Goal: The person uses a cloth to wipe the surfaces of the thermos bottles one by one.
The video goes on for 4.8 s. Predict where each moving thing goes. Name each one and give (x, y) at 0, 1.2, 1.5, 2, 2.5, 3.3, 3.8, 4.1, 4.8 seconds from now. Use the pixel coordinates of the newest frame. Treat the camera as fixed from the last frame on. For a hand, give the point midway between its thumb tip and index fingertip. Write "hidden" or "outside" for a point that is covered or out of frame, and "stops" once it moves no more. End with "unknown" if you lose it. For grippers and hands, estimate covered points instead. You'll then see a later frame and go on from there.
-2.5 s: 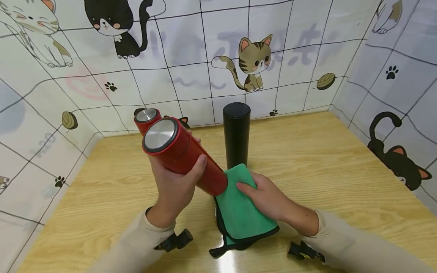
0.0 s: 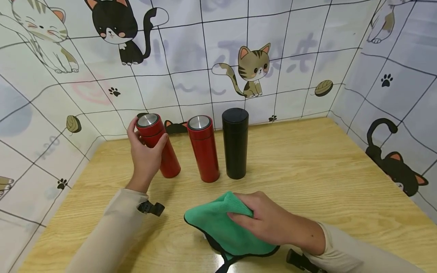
red thermos with silver cap: (160, 146) (224, 208) (222, 205) (220, 206) (218, 197) (216, 195) (215, 195) (212, 191) (211, 191)
green cloth with black trim: (227, 227) (254, 176) (249, 181) (251, 197) (248, 199) (246, 198) (246, 196) (243, 195) (244, 192)
left hand: (154, 126) (230, 191) (231, 190) (227, 189) (222, 182) (219, 179) (209, 177) (208, 175) (213, 175)
right hand: (228, 213) (258, 163) (248, 172) (241, 187) (239, 189) (243, 184) (241, 180) (240, 179) (241, 176)

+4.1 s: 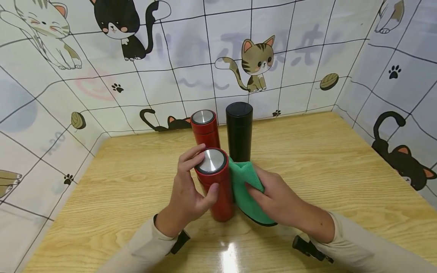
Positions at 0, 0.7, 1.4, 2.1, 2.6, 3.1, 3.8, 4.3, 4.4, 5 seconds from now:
red thermos with silver cap: (217, 185) (217, 185) (218, 184) (218, 185) (221, 188) (224, 187) (222, 184) (223, 184) (223, 184) (225, 196)
green cloth with black trim: (248, 190) (249, 187) (249, 189) (249, 188) (250, 190) (253, 187) (251, 179) (251, 179) (251, 178) (242, 167)
left hand: (212, 170) (217, 170) (214, 170) (210, 171) (215, 174) (221, 174) (225, 169) (231, 172) (231, 172) (239, 185)
right hand: (244, 174) (245, 171) (245, 173) (247, 171) (246, 174) (248, 169) (249, 165) (249, 167) (249, 167) (257, 174)

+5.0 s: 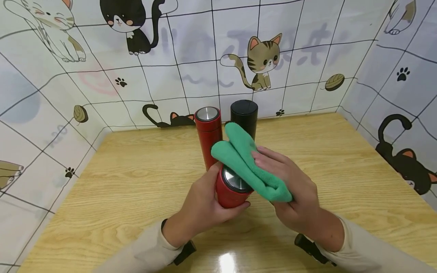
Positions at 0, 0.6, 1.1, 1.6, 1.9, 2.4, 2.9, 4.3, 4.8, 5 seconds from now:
red thermos with silver cap: (228, 194) (225, 192) (222, 189) (222, 189) (217, 185) (194, 178) (196, 174) (178, 142) (182, 141) (182, 141)
green cloth with black trim: (249, 165) (247, 168) (251, 168) (251, 168) (253, 190) (248, 184) (248, 195) (242, 197) (245, 193) (250, 187)
left hand: (243, 184) (240, 183) (236, 176) (235, 175) (224, 171) (193, 169) (198, 169) (179, 127) (202, 131) (215, 123)
right hand: (263, 173) (260, 177) (259, 172) (258, 172) (246, 170) (252, 162) (247, 171) (246, 171) (252, 167) (256, 163)

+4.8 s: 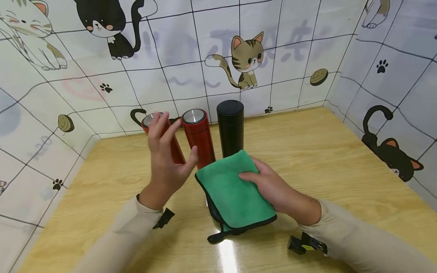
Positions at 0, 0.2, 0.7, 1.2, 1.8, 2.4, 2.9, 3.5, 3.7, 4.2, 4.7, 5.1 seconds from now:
red thermos with silver cap: (199, 141) (199, 141) (200, 149) (218, 178) (216, 181) (216, 183) stops
green cloth with black trim: (234, 192) (239, 186) (247, 169) (248, 170) (244, 183) (244, 178) stops
left hand: (186, 133) (200, 124) (200, 132) (223, 161) (222, 164) (222, 167) (221, 167) (221, 168) (222, 167) (222, 167) (222, 167) (213, 167)
right hand: (240, 166) (244, 162) (257, 146) (249, 153) (235, 175) (238, 168) stops

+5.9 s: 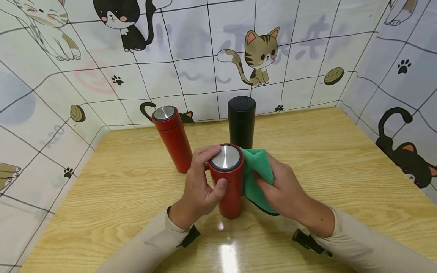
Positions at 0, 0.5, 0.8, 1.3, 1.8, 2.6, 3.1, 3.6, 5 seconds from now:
red thermos with silver cap: (229, 181) (228, 179) (227, 179) (226, 178) (225, 177) (224, 175) stops

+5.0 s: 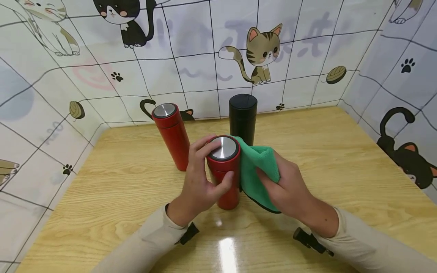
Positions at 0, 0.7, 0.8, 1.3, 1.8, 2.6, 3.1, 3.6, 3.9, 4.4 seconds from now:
red thermos with silver cap: (226, 171) (223, 172) (224, 172) (227, 175) (228, 175) (224, 178) (213, 173) (212, 177) (218, 179) (220, 179)
green cloth with black trim: (257, 171) (257, 170) (255, 173) (256, 174) (258, 171) (259, 170) (266, 159) (260, 162) stops
left hand: (228, 156) (228, 158) (227, 159) (228, 162) (228, 156) (233, 162) (234, 161) (236, 165) stops
right hand: (256, 160) (257, 161) (255, 161) (254, 161) (256, 159) (259, 156) (268, 151) (256, 158) (258, 159) (261, 156)

